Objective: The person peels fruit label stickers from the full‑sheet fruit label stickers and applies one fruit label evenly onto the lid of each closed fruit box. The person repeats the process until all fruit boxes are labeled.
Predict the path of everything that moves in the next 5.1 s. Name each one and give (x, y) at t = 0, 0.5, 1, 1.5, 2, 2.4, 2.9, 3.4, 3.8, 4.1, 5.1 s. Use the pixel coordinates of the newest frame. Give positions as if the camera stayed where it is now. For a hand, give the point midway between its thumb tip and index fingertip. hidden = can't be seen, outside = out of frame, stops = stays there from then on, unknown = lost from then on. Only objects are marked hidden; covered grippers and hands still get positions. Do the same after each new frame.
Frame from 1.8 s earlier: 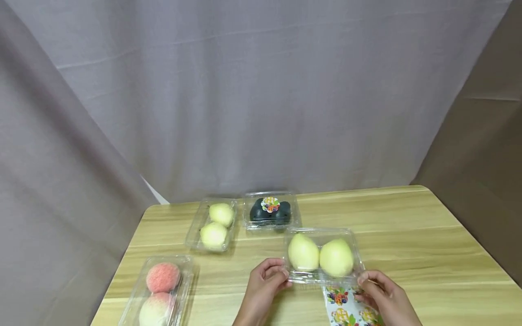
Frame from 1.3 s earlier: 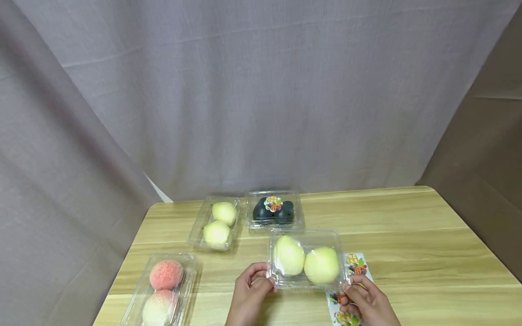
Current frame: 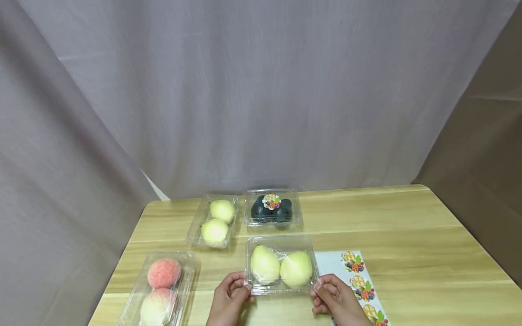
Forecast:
white sheet of fruit stickers: (350, 289) (350, 289) (350, 289) (351, 290) (354, 294) (360, 292) (353, 299) (317, 300) (301, 298) (298, 299) (304, 300)
colorful fruit label sticker: (352, 262) (352, 262) (352, 262) (353, 260) (353, 261) (359, 259) (358, 266) (324, 273) (309, 267) (306, 270) (307, 272)
left hand: (259, 281) (258, 278) (258, 276) (255, 271) (253, 268) (269, 266) (319, 275) (309, 275) (294, 271) (292, 274) (318, 286)
right hand: (321, 286) (351, 273) (358, 270) (357, 274) (358, 269) (368, 258) (364, 266) (339, 272) (330, 283) (327, 284) (326, 287)

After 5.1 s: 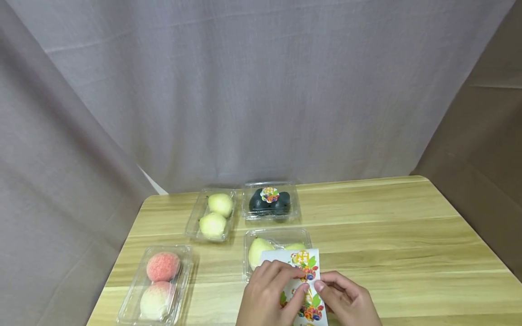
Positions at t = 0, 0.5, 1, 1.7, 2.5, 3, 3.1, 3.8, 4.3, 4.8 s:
white sheet of fruit stickers: (298, 294) (306, 298) (310, 303) (307, 300) (311, 300) (341, 293) (343, 290) (352, 280) stops
colorful fruit label sticker: (303, 265) (310, 269) (312, 274) (307, 267) (299, 268) (289, 259) (288, 259) (288, 258) (290, 273) (296, 280)
left hand: (315, 279) (317, 281) (317, 283) (312, 280) (295, 266) (285, 260) (284, 259) (284, 259) (292, 285) (297, 293)
right hand: (323, 280) (320, 279) (319, 282) (321, 282) (340, 283) (368, 268) (372, 264) (376, 247) (324, 268) (311, 270)

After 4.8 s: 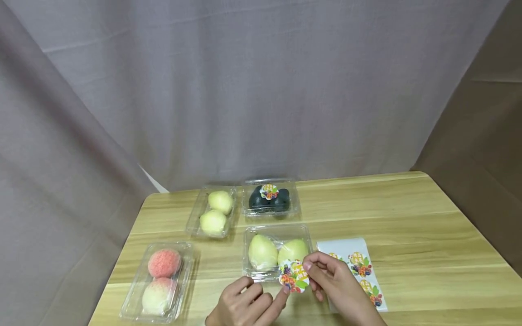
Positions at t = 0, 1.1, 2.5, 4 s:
colorful fruit label sticker: (294, 276) (290, 277) (280, 259) (277, 244)
left hand: (294, 290) (287, 266) (277, 255) (275, 242)
right hand: (309, 267) (301, 264) (299, 255) (294, 242)

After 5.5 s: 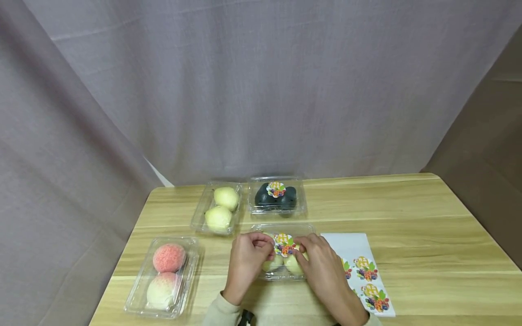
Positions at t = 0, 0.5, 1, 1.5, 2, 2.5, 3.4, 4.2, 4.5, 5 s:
left hand: (282, 244) (283, 242) (282, 242) (282, 243) (281, 247) (284, 248) (278, 250) (260, 248) (258, 250) (267, 248)
right hand: (302, 247) (301, 247) (301, 247) (301, 247) (301, 247) (302, 248) (313, 247) (329, 254) (327, 254) (336, 249)

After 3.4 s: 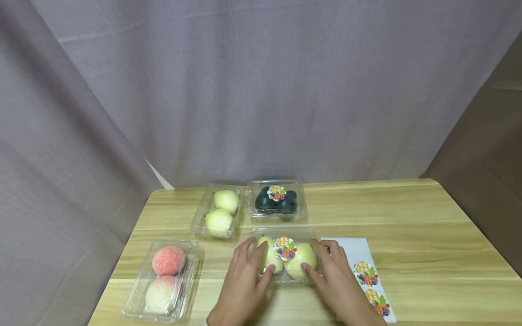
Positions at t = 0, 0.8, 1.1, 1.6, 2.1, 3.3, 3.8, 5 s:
clear plastic box of two pears: (285, 256) (285, 256) (285, 256) (293, 252) (322, 243) (345, 220) (345, 216) (346, 207)
colorful fruit label sticker: (285, 248) (285, 248) (285, 249) (293, 244) (322, 235) (345, 212) (345, 208) (348, 200)
left hand: (278, 253) (260, 251) (258, 254) (268, 252) (295, 247) (326, 231) (326, 226) (325, 226)
right hand: (314, 251) (330, 258) (328, 258) (337, 253) (368, 244) (391, 225) (389, 222) (389, 219)

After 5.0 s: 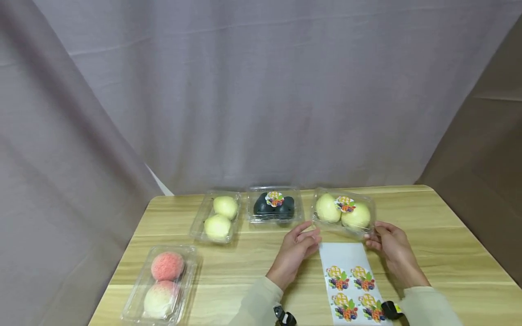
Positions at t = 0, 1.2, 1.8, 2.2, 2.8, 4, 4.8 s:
clear plastic box of two pears: (219, 217) (219, 217) (219, 217) (219, 217) (220, 224) (234, 268) (254, 272)
left hand: (321, 230) (230, 244) (212, 245) (209, 244) (219, 245) (231, 295) (234, 282)
right hand: (384, 223) (275, 251) (243, 243) (238, 236) (241, 242) (270, 257) (294, 260)

